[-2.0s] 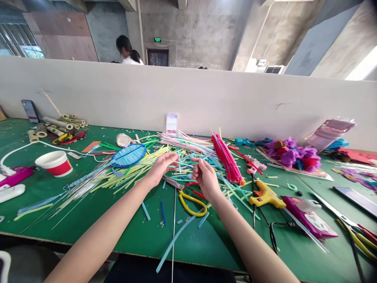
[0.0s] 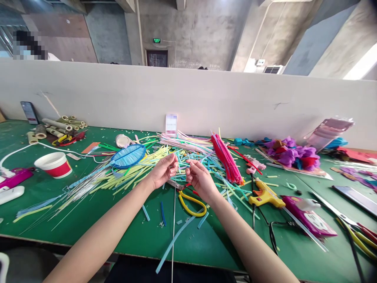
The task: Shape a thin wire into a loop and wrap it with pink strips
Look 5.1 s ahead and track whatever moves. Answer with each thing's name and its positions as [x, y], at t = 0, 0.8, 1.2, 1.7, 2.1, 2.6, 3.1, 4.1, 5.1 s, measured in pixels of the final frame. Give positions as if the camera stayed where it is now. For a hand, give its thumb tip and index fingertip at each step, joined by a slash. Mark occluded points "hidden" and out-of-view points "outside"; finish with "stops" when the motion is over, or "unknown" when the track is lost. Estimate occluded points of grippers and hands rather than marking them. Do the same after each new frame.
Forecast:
thin flexible wire: [183, 162] [181, 162] [183, 164] [189, 167] [182, 169] [184, 163] [183, 163] [175, 177] [176, 175]
left hand: [176, 154]/[177, 161] [178, 158]/[177, 164] [180, 160]/[179, 165] [188, 168]/[187, 169] [189, 172]/[189, 175] [179, 162]/[179, 165] [178, 160]/[178, 164] [174, 177]/[173, 174] [180, 167]/[180, 169]
right hand: [191, 162]/[188, 162] [187, 165]/[183, 160] [186, 164]/[187, 167] [191, 162]/[192, 165] [185, 168]/[185, 169] [191, 162]/[190, 163] [189, 162]/[187, 165] [182, 181]/[180, 181] [178, 174]/[178, 178]

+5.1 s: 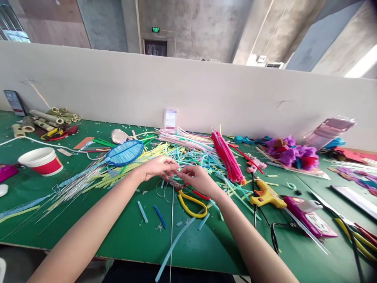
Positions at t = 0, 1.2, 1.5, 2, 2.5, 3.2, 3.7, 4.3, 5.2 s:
long thin metal rod: [171, 230] [167, 223] [162, 222] [160, 219] [160, 219] [157, 218] [157, 219] [156, 219] [162, 217]
thin flexible wire: [176, 175] [174, 166] [169, 166] [167, 164] [166, 162] [161, 164] [161, 164] [161, 166] [173, 166]
scissors with yellow and red handles: [189, 197] [189, 197] [189, 197] [189, 179] [192, 155] stops
long light blue strip: [171, 248] [171, 248] [171, 248] [178, 219] [183, 223] [170, 173] hidden hidden hidden
left hand: [180, 166]/[179, 168] [169, 166]/[169, 167] [161, 161]/[161, 162] [158, 158]/[159, 160] [157, 158]/[159, 159] [150, 157]/[151, 157] [150, 156]/[152, 157] [151, 157]/[153, 158] [165, 165]/[166, 166]
right hand: [178, 174]/[178, 178] [179, 159]/[177, 163] [181, 168]/[184, 165] [184, 185]/[185, 173] [185, 162]/[184, 156] [175, 173]/[174, 173] [163, 183]/[164, 174] [163, 163]/[156, 160] [180, 171]/[178, 171]

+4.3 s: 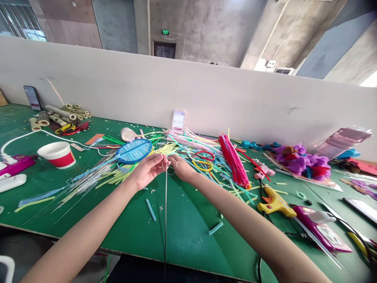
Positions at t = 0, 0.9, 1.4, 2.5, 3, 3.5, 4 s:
long thin metal rod: [166, 218] [172, 216] [175, 222] [173, 222] stops
thin flexible wire: [171, 166] [183, 167] [188, 170] [188, 170] [187, 170] [188, 173] [186, 180]
left hand: [163, 157]/[164, 158] [175, 165]/[175, 167] [182, 174]/[180, 175] [178, 167]/[175, 172] [176, 170]/[174, 175] [179, 173]/[179, 175] [174, 165]/[173, 171]
right hand: [171, 164]/[164, 160] [189, 172]/[187, 173] [198, 167]/[194, 171] [199, 167]/[197, 172] stops

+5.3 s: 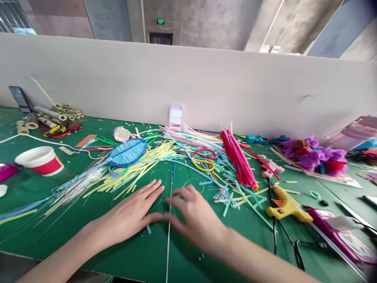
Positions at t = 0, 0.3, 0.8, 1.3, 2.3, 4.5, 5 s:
long thin metal rod: [169, 228] [189, 222] [194, 227] [198, 232] stops
thin flexible wire: [188, 185] [188, 185] [188, 185] [188, 185] [180, 191] stops
yellow hot glue gun: [288, 206] [288, 206] [288, 206] [288, 206] [288, 206] [292, 173] [198, 172]
left hand: [162, 214]/[166, 188] [164, 203]/[168, 180] [166, 203]/[171, 178] [167, 209]/[174, 194] unknown
right hand: [167, 212]/[166, 198] [192, 238]/[179, 213] unknown

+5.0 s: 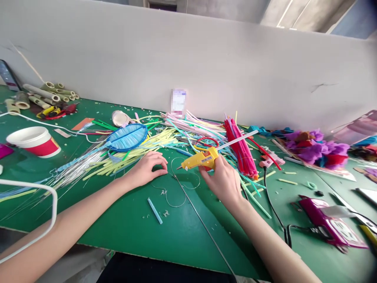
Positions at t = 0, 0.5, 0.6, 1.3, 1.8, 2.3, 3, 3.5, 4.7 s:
right hand: [202, 165]/[209, 165] [203, 169]/[206, 170] [203, 169]/[206, 170] [203, 171]/[205, 171] [203, 171]/[205, 171] [204, 171]/[205, 171] [205, 171]/[206, 172] stops

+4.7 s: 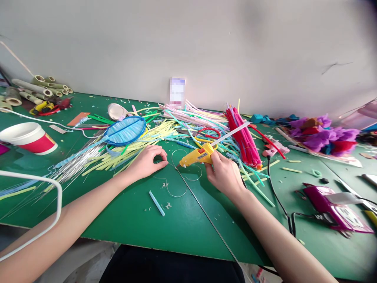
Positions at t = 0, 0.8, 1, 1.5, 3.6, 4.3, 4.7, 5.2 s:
yellow hot glue gun: [198, 155] [199, 154] [198, 154] [198, 155] [281, 190] [284, 190] stops
right hand: [209, 163]/[208, 163] [206, 162]/[209, 163] [207, 163]/[208, 164] [209, 163]/[208, 163] [260, 181]/[278, 208] [183, 156]/[177, 159] [189, 158]/[188, 158] [188, 157]/[187, 158]

